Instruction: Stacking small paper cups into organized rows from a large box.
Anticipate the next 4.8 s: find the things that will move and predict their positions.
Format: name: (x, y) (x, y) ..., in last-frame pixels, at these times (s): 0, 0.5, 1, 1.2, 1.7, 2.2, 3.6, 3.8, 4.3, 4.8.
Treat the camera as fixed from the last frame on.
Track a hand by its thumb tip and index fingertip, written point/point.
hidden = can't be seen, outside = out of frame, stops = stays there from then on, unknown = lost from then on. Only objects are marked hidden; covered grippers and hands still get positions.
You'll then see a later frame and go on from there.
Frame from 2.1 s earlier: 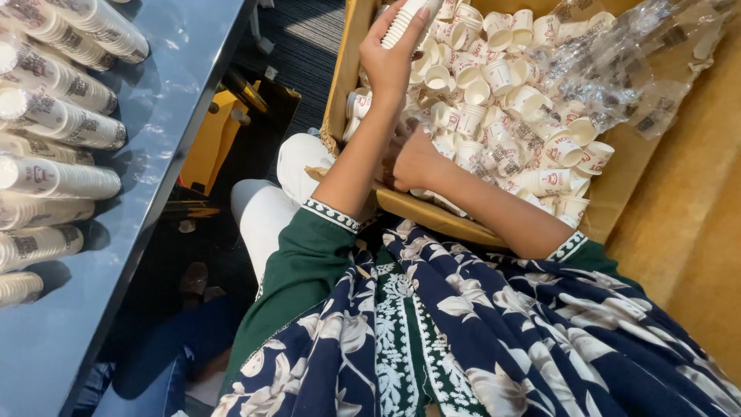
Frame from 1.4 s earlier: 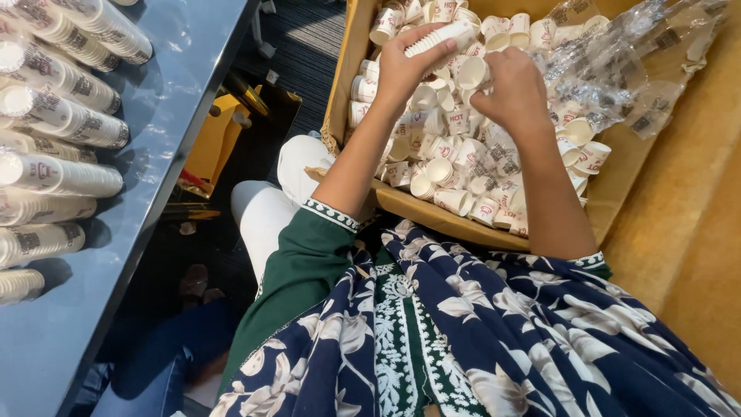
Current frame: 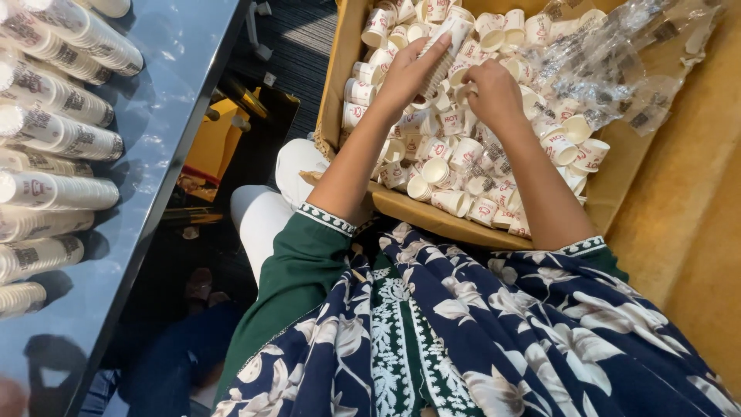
stack of white paper cups: (445, 52) (446, 59) (453, 80) (445, 65) (429, 55) (445, 74) (449, 78) (452, 79) (445, 61) (447, 79)
small white paper cup: hidden (464, 79) (479, 62) (473, 46) hidden hidden hidden hidden hidden hidden
small white paper cup: hidden hidden hidden hidden (457, 86) (469, 60) hidden hidden hidden hidden
small white paper cup: hidden hidden hidden hidden hidden hidden (489, 70) (483, 55) hidden hidden
left hand: (446, 38)/(449, 53) (451, 48)/(454, 63) (462, 71)/(452, 88) (452, 56)/(447, 71) (438, 41)/(435, 51) (458, 68)/(445, 89) (459, 70)/(449, 87) (460, 72)/(450, 87) (455, 60)/(448, 61) (454, 71)/(442, 86)
right hand: (469, 88)/(466, 80) (464, 86)/(463, 74) (486, 63)/(494, 58) (479, 66)/(488, 54) (467, 80)/(468, 60) (474, 60)/(479, 57) (494, 61)/(501, 56) (490, 58)/(501, 56) (496, 57)/(495, 39) (476, 55)/(488, 62)

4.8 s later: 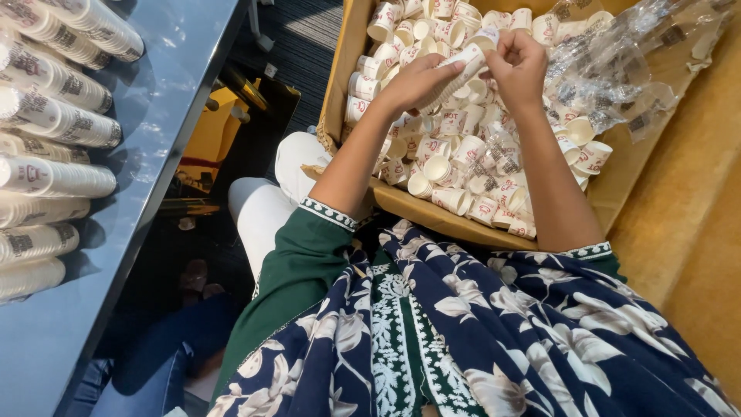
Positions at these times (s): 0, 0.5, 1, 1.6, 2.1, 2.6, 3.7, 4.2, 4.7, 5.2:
stack of white paper cups: (454, 73) (440, 49) (446, 58) (448, 79) (432, 50) (441, 56) (458, 56) (465, 68) (459, 69) (458, 69)
left hand: (461, 65)/(448, 80) (452, 45)/(440, 41) (455, 52)/(449, 63) (461, 72)/(450, 88) (437, 31)/(431, 49) (446, 46)/(439, 66) (448, 41)/(433, 53) (527, 231)/(533, 153) (461, 326)/(464, 276) (320, 317)/(322, 281)
right hand: (484, 49)/(496, 56) (475, 57)/(485, 33) (467, 62)/(473, 57) (479, 69)/(502, 2) (446, 91)/(445, 64) (464, 62)/(466, 51) (429, 103)/(487, 12) (444, 103)/(488, 18) (439, 105)/(481, 14) (437, 107)/(478, 18)

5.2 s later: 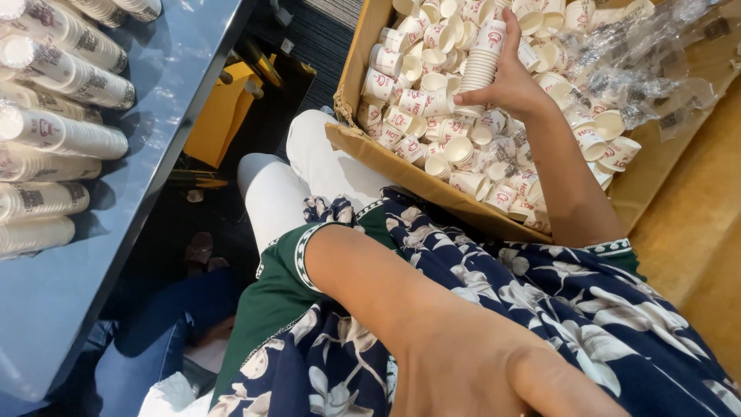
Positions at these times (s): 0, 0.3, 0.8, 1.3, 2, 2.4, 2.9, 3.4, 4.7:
stack of white paper cups: (482, 64) (482, 65) (483, 62) (480, 62) (526, 41) (491, 40) (461, 50) (471, 76) (487, 57)
left hand: (328, 307)/(332, 270) (323, 300)/(328, 263) (549, 222)/(555, 115) (567, 161)/(563, 104) outside (489, 31)/(483, 55) (476, 19)/(474, 48) (489, 57)/(476, 79) (491, 26)/(506, 29)
right hand: (457, 101)/(507, 11) (459, 102)/(506, 9) (458, 101)/(509, 10) (459, 99)/(514, 11) (488, 59)/outside (525, 21)/outside (478, 113)/(485, 100) (511, 54)/outside unknown

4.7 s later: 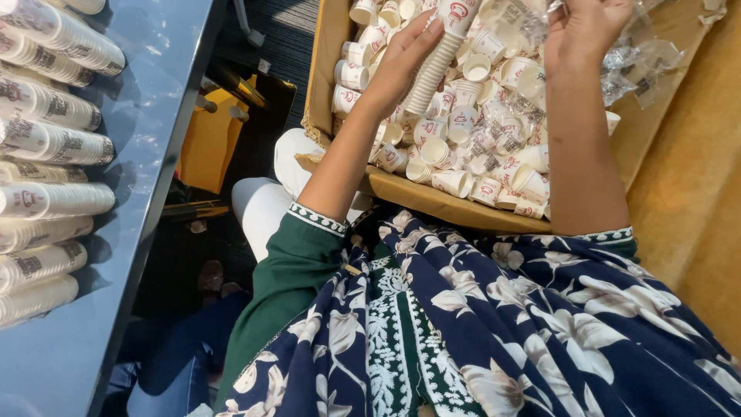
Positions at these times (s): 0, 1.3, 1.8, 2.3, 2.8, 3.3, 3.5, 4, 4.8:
stack of white paper cups: (440, 56) (418, 49) (434, 51) (433, 51) (438, 68) (430, 62) (420, 59) (420, 58) (414, 44)
clear plastic sleeve: hidden (472, 27) (474, 29) (473, 19) (475, 16) (448, 21) (441, 17) (439, 3) (431, 2)
left hand: (437, 26)/(455, 25) (407, 11)/(431, 26) (430, 27)/(445, 33) (434, 32)/(446, 45) (448, 55)/(432, 79) (439, 43)/(432, 53) (431, 35)/(423, 46) (407, 30)/(420, 48) (396, 29)/(412, 41)

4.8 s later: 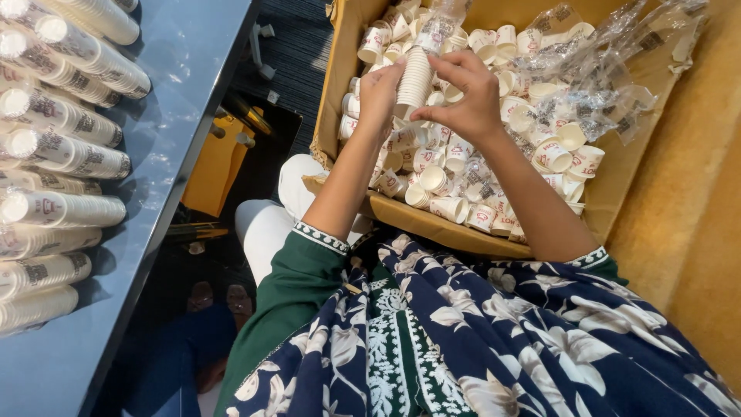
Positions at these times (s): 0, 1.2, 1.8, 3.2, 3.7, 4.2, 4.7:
stack of white paper cups: (418, 72) (449, 66) (445, 83) (453, 94) (434, 82) (446, 85) (448, 92)
clear plastic sleeve: (435, 35) (449, 69) (445, 83) (453, 89) (434, 75) (443, 68) (441, 88)
left hand: (401, 57)/(416, 69) (434, 62)/(422, 68) (435, 80)/(420, 87) (441, 110)/(455, 42) (415, 55)/(417, 48) (406, 78)/(401, 23) (423, 75)/(419, 52)
right hand: (412, 118)/(430, 57) (468, 61)/(462, 57) (453, 76)/(461, 76) (464, 59)/(469, 47) (431, 119)/(441, 52) (453, 115)/(448, 79) (462, 119)/(454, 81)

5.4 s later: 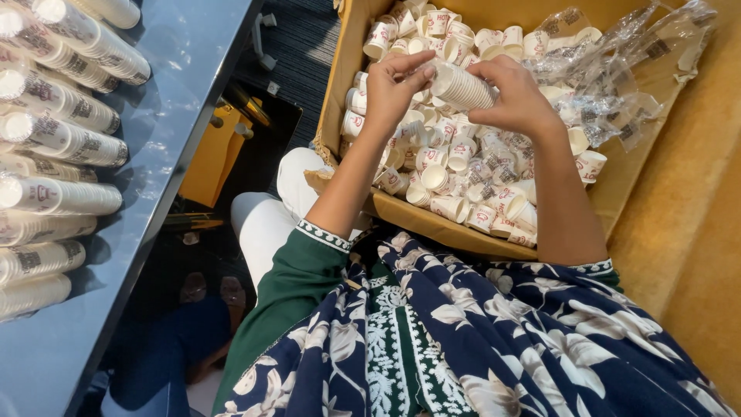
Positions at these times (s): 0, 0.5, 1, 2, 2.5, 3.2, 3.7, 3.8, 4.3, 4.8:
stack of white paper cups: (461, 87) (463, 79) (468, 66) (458, 70) (462, 68) (443, 83) (337, 47) (272, 55) (50, 233) (35, 207)
clear plastic sleeve: (456, 85) (456, 79) (462, 65) (454, 68) (459, 66) (445, 78) (337, 47) (272, 55) (50, 233) (35, 207)
left hand: (432, 70)/(434, 54) (420, 64)/(414, 77) (414, 59)/(429, 44) (449, 71)/(433, 59) (453, 78)/(436, 62) (408, 44)/(432, 57) (309, 42)/(323, 23) (243, 59)/(235, 35) (69, 222)/(22, 259) (77, 203)/(22, 230)
right hand: (473, 114)/(470, 73) (482, 92)/(477, 63) (484, 83)/(483, 55) (468, 88)/(468, 57) (470, 86)/(470, 56) (459, 92)/(434, 76) (482, 87)/(470, 55) (485, 91)/(475, 61) (491, 86)/(479, 57) (486, 90)/(474, 60)

